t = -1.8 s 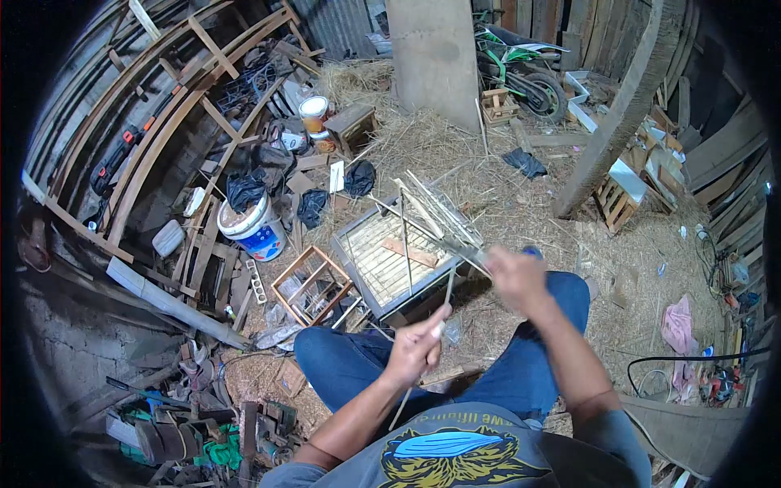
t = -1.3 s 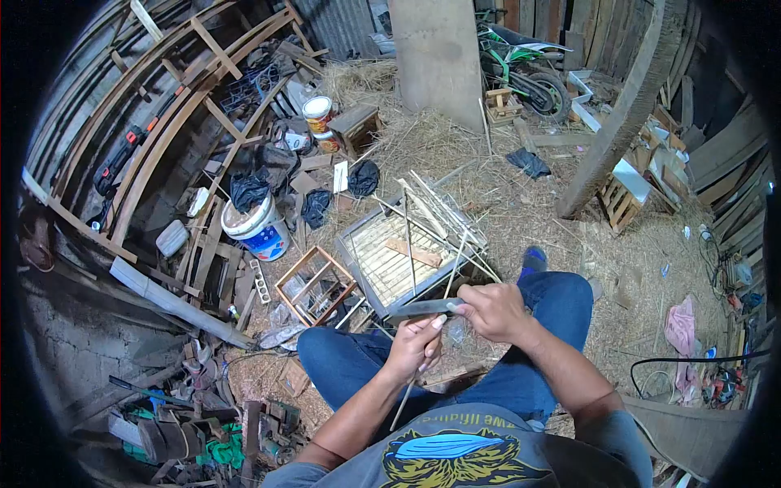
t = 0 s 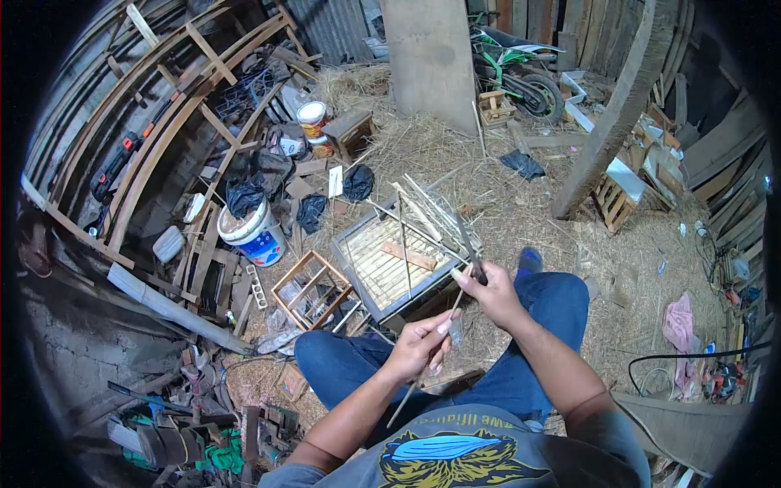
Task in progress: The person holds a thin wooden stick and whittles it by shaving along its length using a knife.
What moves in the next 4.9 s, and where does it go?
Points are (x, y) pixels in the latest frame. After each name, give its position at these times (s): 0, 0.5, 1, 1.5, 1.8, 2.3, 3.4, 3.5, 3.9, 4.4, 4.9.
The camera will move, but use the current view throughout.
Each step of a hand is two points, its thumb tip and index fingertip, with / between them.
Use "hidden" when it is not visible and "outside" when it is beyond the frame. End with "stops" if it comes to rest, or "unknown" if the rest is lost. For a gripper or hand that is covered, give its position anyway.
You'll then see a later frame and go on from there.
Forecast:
knife with dark handle: (471, 251) (441, 299) (460, 284) (472, 258) (431, 305) (434, 297) (428, 314) (429, 316) (470, 251) (446, 269) (434, 302)
thin wooden stick: (434, 345) (429, 333) (418, 339) (416, 346) (420, 339) (416, 340) (415, 344) (412, 351) (405, 355) (410, 354) (415, 347)
left hand: (449, 326)/(459, 311) (440, 307)/(453, 293) (430, 313)/(440, 296) (431, 321)/(437, 307) (434, 317)/(442, 325) (429, 310)/(440, 310) (421, 320)/(430, 323) (424, 325)/(431, 330) (416, 317)/(427, 328) (426, 317)/(442, 313) (424, 311)/(433, 320)
right hand: (456, 277)/(459, 277) (459, 301)/(467, 297) (471, 288)/(479, 286) (482, 266)/(493, 269) (447, 309)/(458, 304) (445, 303)/(451, 299) (443, 317)/(449, 309) (444, 318)/(450, 312) (479, 259)/(486, 262) (460, 275)/(466, 274) (444, 307)/(454, 300)

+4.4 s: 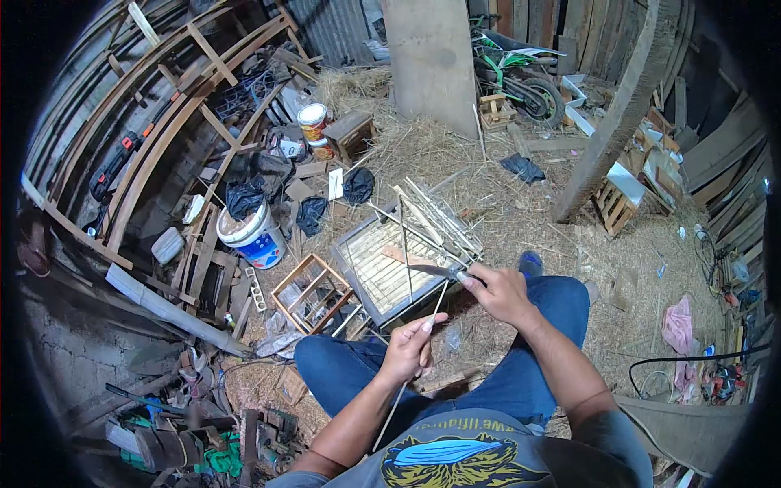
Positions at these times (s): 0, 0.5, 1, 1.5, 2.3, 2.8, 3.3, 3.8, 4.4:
knife with dark handle: (450, 273) (438, 307) (431, 310) (433, 310) (439, 305) (437, 312) (479, 256) (456, 292) (465, 280)
right hand: (464, 280)/(470, 279) (448, 312)/(458, 305) (444, 315)/(451, 312) (446, 316)/(454, 308) (453, 308)/(461, 302) (451, 319)/(460, 313) (490, 266)/(496, 271) (466, 298)/(473, 296) (481, 284)/(488, 289)

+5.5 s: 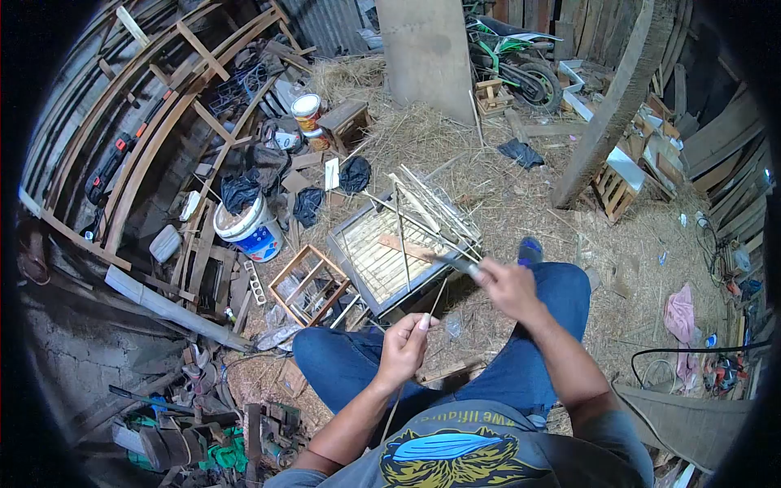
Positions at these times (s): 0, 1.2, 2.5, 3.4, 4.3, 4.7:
knife with dark handle: (463, 265) (430, 310) (512, 228) (486, 267) (446, 255) (441, 258)
thin wooden stick: (412, 354) (416, 350) (411, 272) (407, 222) (426, 247) (429, 254)
left hand: (426, 319)/(437, 325) (424, 315)/(436, 324) (407, 293)/(399, 275) (414, 282)/(425, 274) (445, 272)/(435, 282) (426, 267)/(441, 278)
right hand: (473, 272)/(480, 278) (444, 314)/(454, 311) (489, 246)/(491, 259) (457, 288)/(458, 287) (463, 268)/(474, 258) (455, 268)/(472, 260)

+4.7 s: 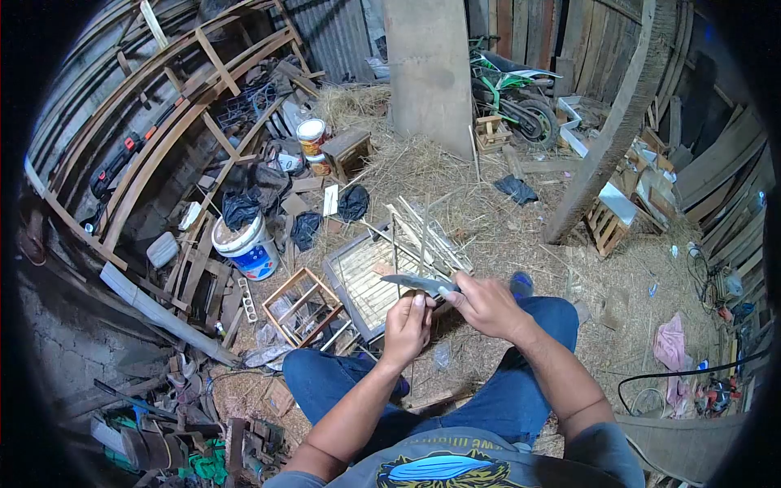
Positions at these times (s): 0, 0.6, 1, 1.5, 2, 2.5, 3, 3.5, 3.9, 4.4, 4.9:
knife with dark handle: (433, 287) (426, 294) (426, 297) (425, 300) (429, 311) (438, 301) (501, 266) (475, 256) (435, 305) (437, 313) (436, 297)
thin wooden stick: (422, 283) (431, 287) (429, 291) (430, 290) (436, 300) (435, 303) (438, 276) (443, 275) (446, 277) (450, 283) (428, 309)
left hand: (419, 295)/(432, 306) (421, 298)/(432, 312) (425, 305)/(434, 320) (424, 300)/(434, 313) (430, 317)/(435, 326) (433, 306)/(439, 318) (430, 298)/(444, 304) (434, 303)/(445, 307) (436, 311)/(446, 309) (437, 318)/(442, 325) (427, 302)/(431, 319)
right hand: (446, 296)/(462, 290) (442, 304)/(457, 297) (441, 306)/(455, 302) (441, 308)/(456, 302) (442, 315)/(461, 302) (449, 305)/(468, 295) (475, 292)/(475, 296) (472, 277)/(459, 281) (450, 313)/(458, 301) (452, 317)/(470, 304) (451, 301)/(466, 293)

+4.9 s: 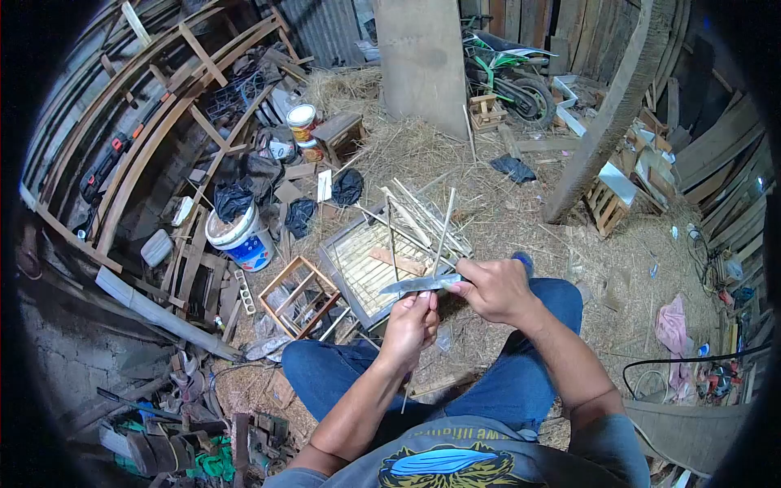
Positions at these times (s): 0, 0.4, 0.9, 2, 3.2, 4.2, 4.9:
knife with dark handle: (436, 283) (532, 196) (416, 301) (427, 286) (420, 305) (439, 276) (416, 303)
thin wooden stick: (428, 296) (391, 328) (417, 305) (422, 318) (420, 315) (417, 327) (410, 327)
left hand: (426, 289)/(432, 307) (395, 305)/(400, 319) (419, 308)/(417, 320) (424, 303)/(425, 319) (423, 309)/(431, 320) (424, 306)/(428, 321) (413, 307)/(426, 314)
right hand: (452, 287)/(468, 278) (544, 211)/(548, 219) (432, 304)/(449, 295) (447, 286)/(458, 278) (440, 309)/(453, 299) (457, 281)/(470, 271) (436, 310)/(444, 300)

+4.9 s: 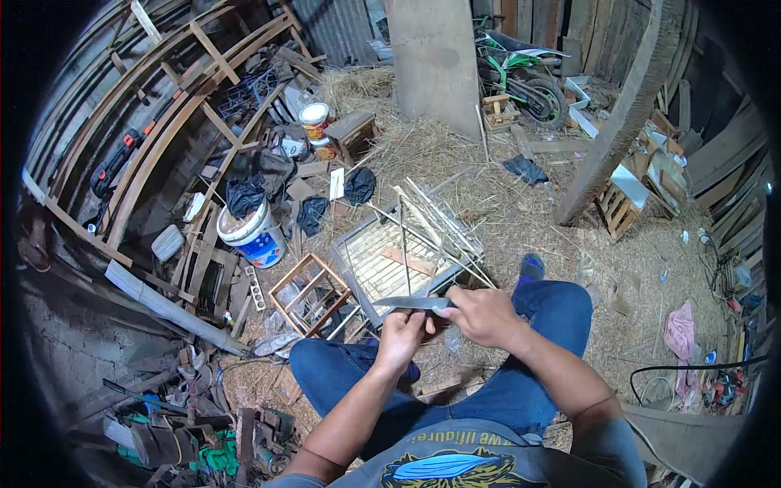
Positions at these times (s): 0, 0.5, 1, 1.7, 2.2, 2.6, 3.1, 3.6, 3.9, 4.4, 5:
knife with dark handle: (426, 303) (436, 297) (518, 236) (442, 300) (429, 312) (477, 260) (438, 303) (472, 273) (434, 311) (434, 311) (495, 249)
thin wooden stick: (420, 327) (429, 314) (409, 324) (423, 321) (419, 331) (415, 341) (420, 332) (412, 337) (414, 339) (413, 343) (407, 347)
left hand: (423, 307)/(435, 314) (431, 303)/(432, 321) (416, 312)/(420, 315) (430, 313)/(437, 327) (430, 315)/(435, 333) (424, 321)/(434, 328) (434, 313)/(441, 320) (422, 316)/(423, 326) (428, 317)/(430, 327) (425, 322)/(427, 335) (417, 329)/(422, 333)
right hand: (445, 310)/(454, 300) (453, 305)/(468, 294) (528, 245)/(535, 246) (462, 300)/(475, 292) (446, 317)/(461, 312) (492, 266)/(502, 268) (453, 311)/(468, 304) (483, 280)/(495, 280) (451, 317)/(464, 309) (450, 316)/(466, 314) (507, 257)/(514, 259)

